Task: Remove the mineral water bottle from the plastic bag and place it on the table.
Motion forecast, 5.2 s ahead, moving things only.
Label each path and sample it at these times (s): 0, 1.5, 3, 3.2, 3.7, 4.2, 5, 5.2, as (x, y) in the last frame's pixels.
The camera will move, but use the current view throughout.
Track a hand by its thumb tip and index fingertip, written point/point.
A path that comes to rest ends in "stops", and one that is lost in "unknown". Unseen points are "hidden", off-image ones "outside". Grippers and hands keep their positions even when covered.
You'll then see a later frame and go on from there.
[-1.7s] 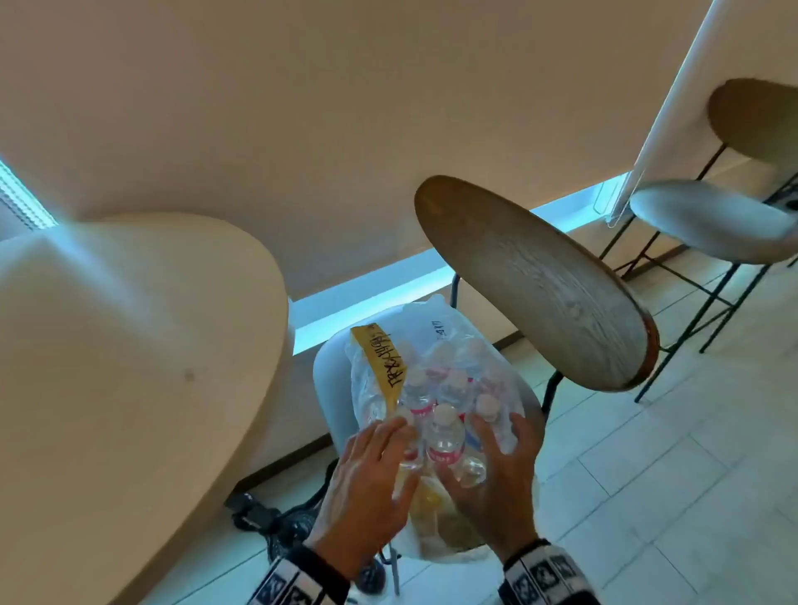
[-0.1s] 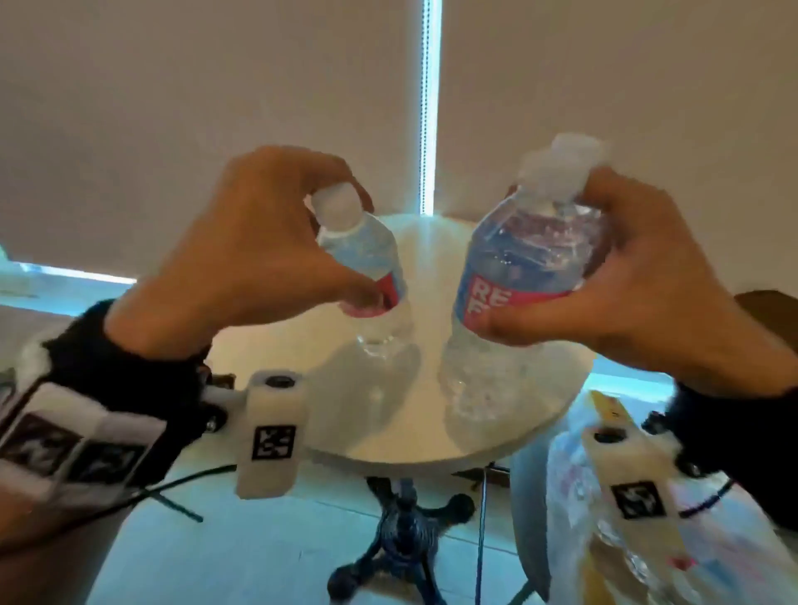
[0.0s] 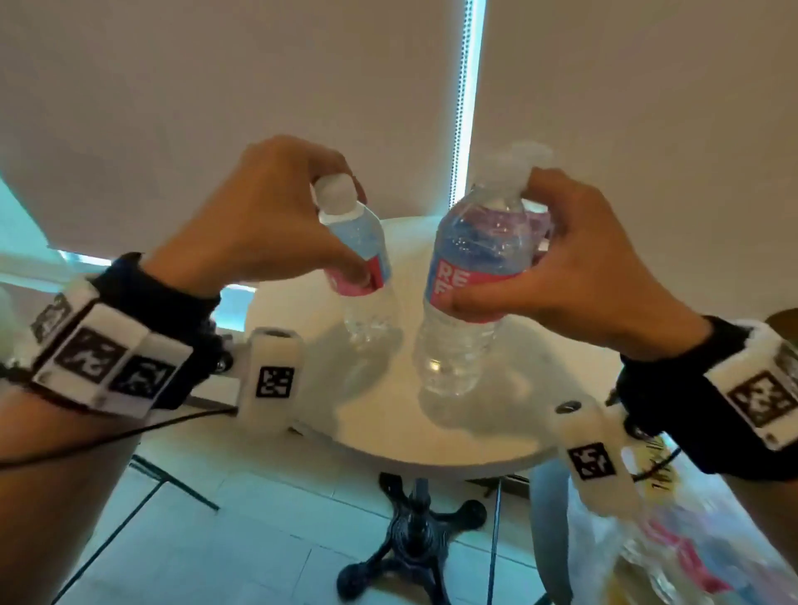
water bottle with pink and blue label: (358, 259) hidden hidden hidden (274, 244) stops
water bottle with pink and blue label: (471, 281) (319, 269) stops
water bottle with pink and blue label: (526, 225) (356, 225) stops
water bottle with pink and blue label: hidden hidden (654, 577) (663, 575) (577, 429) (376, 297) (390, 299) (354, 291)
water bottle with pink and blue label: hidden hidden (760, 583) (771, 588) outside (482, 250) (429, 255) (431, 252)
left hand: (374, 278)/(364, 217) (518, 563)/(513, 508) outside/(709, 549) outside/(734, 546) outside/(758, 376) (445, 332)/(391, 219) (427, 313)/(360, 217) (419, 323)/(342, 236)
right hand: (439, 305)/(449, 200) (679, 476)/(689, 451) (725, 584)/(796, 559) (740, 588)/outside outside (463, 262)/(496, 156) (401, 272)/(428, 177) (414, 276)/(450, 178)

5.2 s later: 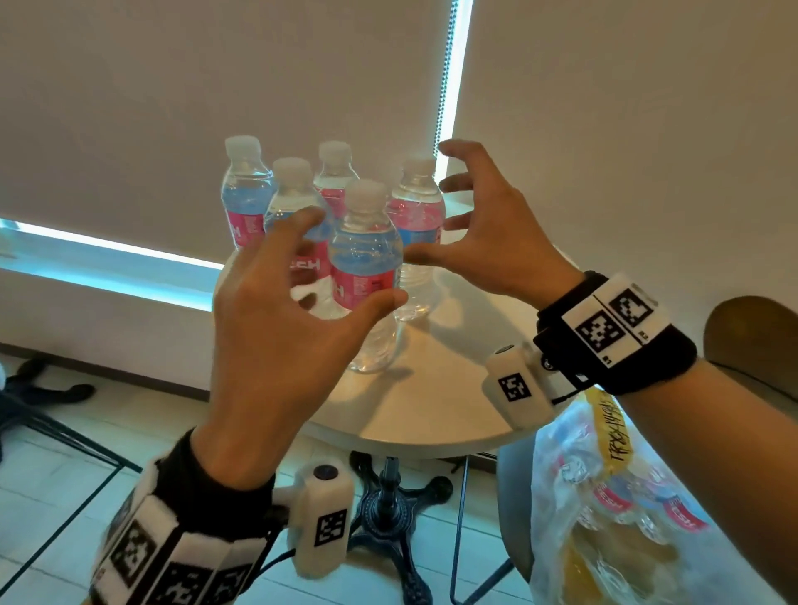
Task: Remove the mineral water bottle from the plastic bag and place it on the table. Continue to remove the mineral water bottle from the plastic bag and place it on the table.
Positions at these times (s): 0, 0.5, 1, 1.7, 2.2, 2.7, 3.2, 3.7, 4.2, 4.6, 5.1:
water bottle with pink and blue label: hidden hidden hidden (588, 480) (628, 509) (707, 519) (673, 359) (462, 294) (456, 285) stops
water bottle with pink and blue label: hidden hidden hidden (635, 495) (678, 544) outside outside (516, 244) (492, 234) (494, 217) (494, 217)
left hand: (407, 300)/(326, 206) (706, 579)/(691, 529) (608, 533)/(603, 482) (601, 484)/(605, 494) (631, 525)/(627, 481) (741, 560)/(727, 471) (767, 423)/(688, 286) (501, 309)/(458, 225) (496, 306)/(430, 219) (522, 331)/(457, 263) (678, 556)/(677, 532)
right hand: (398, 253)/(438, 152) (666, 442)/(685, 427) (635, 524)/(646, 490) (610, 500)/(638, 474) (648, 546)/(696, 529) outside outside (501, 234)/(527, 179) (475, 223)/(499, 175) (530, 230)/(561, 187) (684, 512)/(705, 498)

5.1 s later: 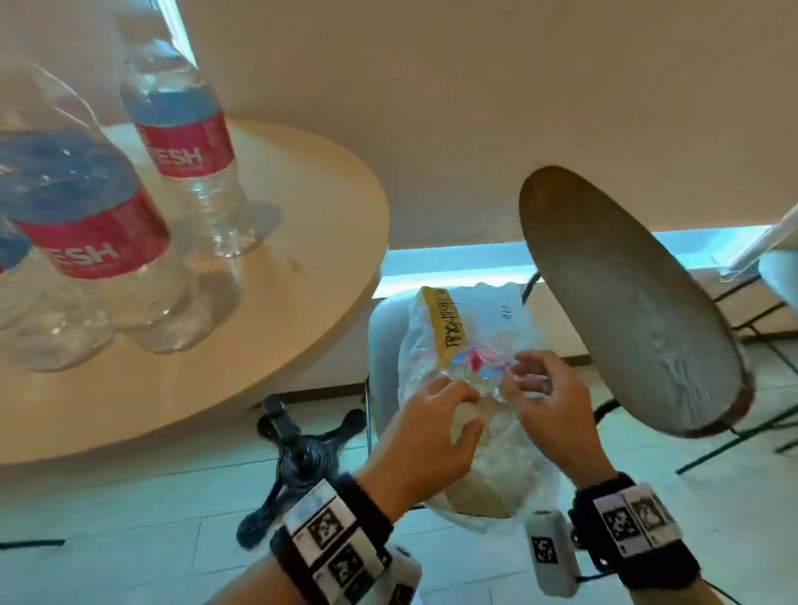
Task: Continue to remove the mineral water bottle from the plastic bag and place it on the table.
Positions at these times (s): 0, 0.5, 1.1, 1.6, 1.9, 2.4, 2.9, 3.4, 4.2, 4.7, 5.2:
water bottle with pink and blue label: hidden (486, 365) (485, 374) (480, 395) (476, 387) (386, 267) (248, 162) (245, 153) (239, 200) stops
water bottle with pink and blue label: hidden (522, 373) (527, 378) (516, 398) (537, 397) (541, 185) (313, 132) (302, 129) stops
left hand: (483, 422)/(483, 401) (501, 385)/(491, 336) (510, 376)/(487, 344) (500, 407)/(489, 372) (510, 402)/(491, 354) (477, 285)/(425, 179) (296, 150)/(220, 87) (292, 144)/(190, 76) (494, 352)/(487, 335) (459, 403)/(444, 374) (440, 356)/(438, 363)
right hand: (494, 379)/(509, 361) (514, 388)/(526, 378) (510, 369)/(538, 367) (498, 406)/(522, 381) (511, 406)/(540, 375) (537, 161)/(560, 100) (276, 96)/(310, 103) (258, 101)/(283, 88) (470, 265)/(476, 260) (464, 399)/(470, 385) (450, 355)/(445, 365)

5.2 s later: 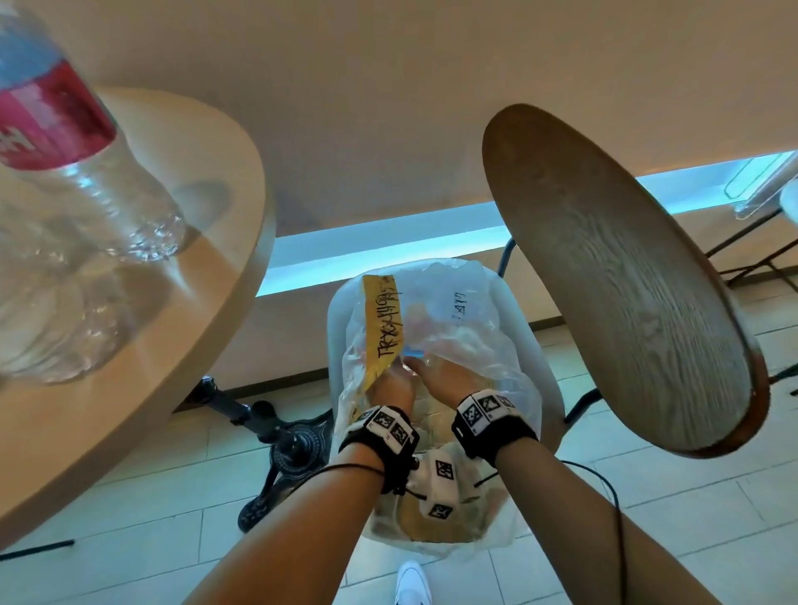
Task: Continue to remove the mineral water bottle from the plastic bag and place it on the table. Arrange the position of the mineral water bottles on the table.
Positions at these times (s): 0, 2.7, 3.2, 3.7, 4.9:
water bottle with pink and blue label: (409, 349) hidden outside outside outside

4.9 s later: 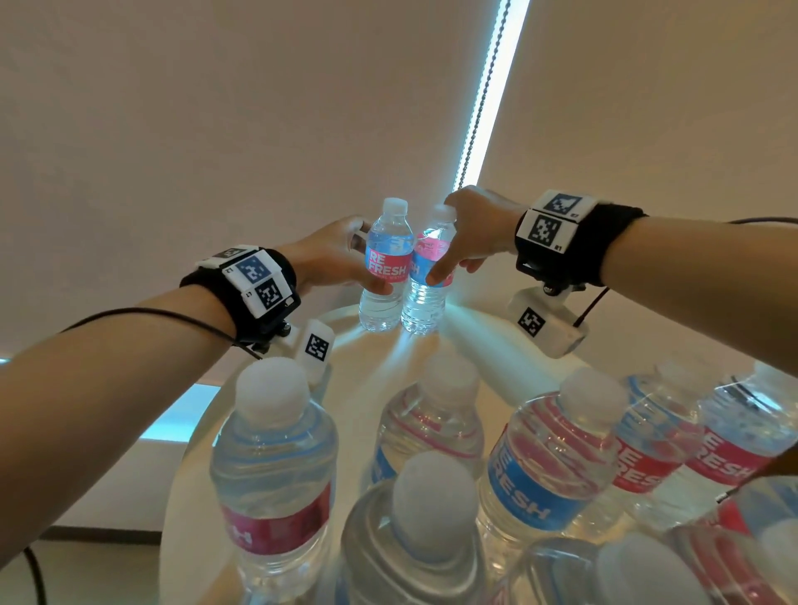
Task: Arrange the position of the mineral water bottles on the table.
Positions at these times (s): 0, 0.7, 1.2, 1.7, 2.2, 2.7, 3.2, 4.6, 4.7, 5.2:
water bottle with pink and blue label: (277, 493) (277, 493) (277, 501) (313, 374) (494, 258) (479, 284) (477, 285) (497, 284) stops
water bottle with pink and blue label: (430, 430) (430, 430) (448, 383) (463, 344) (563, 263) (528, 283) (514, 283) (542, 284) stops
water bottle with pink and blue label: (549, 468) (549, 468) (549, 468) (549, 468) (549, 468) (549, 468) (549, 468) (549, 468) (553, 464) (488, 394)
water bottle with pink and blue label: (642, 443) (642, 443) (642, 443) (642, 443) (642, 443) (642, 443) (642, 443) (642, 443) (643, 445) (629, 402)
water bottle with pink and blue label: (430, 269) (457, 267) stops
left hand: (390, 295)/(386, 244) (284, 260)/(305, 209) (296, 576)/(335, 386) (340, 411)/(371, 255) (527, 257)/(538, 190) (504, 280)/(508, 230) (498, 279)/(504, 222) (525, 462)/(607, 374) (525, 464)/(603, 386) (494, 387)/(517, 303)
right hand: (422, 283)/(451, 242) (492, 253)/(433, 220) unknown

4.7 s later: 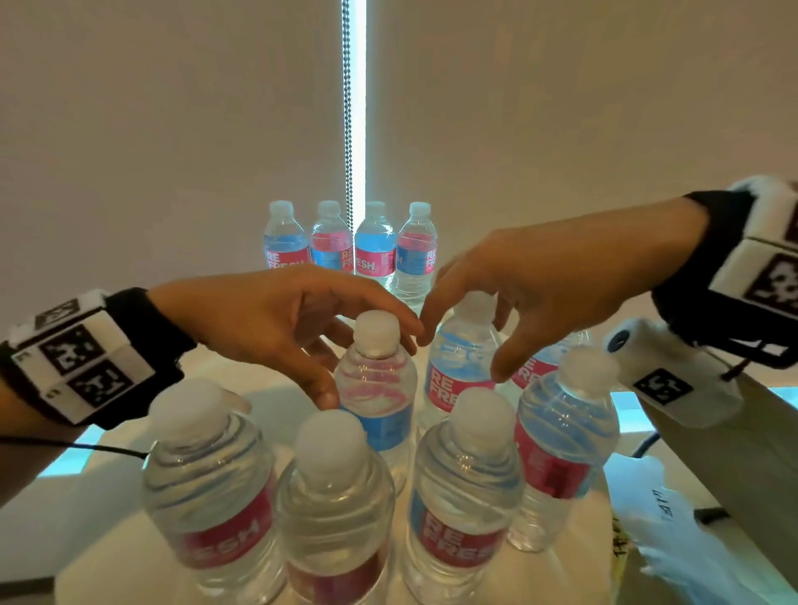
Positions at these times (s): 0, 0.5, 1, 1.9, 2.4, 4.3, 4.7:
water bottle with pink and blue label: (212, 505) (212, 505) (212, 505) (212, 505) (212, 505) (292, 253) (381, 218)
water bottle with pink and blue label: (334, 518) (334, 518) (334, 518) (334, 518) (334, 518) hidden (516, 85)
water bottle with pink and blue label: (375, 397) (310, 347) (258, 274) (276, 285) (268, 278) stops
water bottle with pink and blue label: (461, 372) (435, 337) (330, 273) (321, 283) (327, 285) stops
left hand: (345, 398)/(417, 327) (296, 336)/(338, 270) (267, 257)/(262, 216) (294, 268)/(269, 240) (263, 216)/(244, 179) (283, 302)/(260, 79) (396, 215)/(392, 116)
right hand: (482, 387)/(406, 346) (455, 341)/(391, 305) (318, 261)/(325, 228) (308, 276)/(328, 242) (373, 181)/(386, 157) unknown

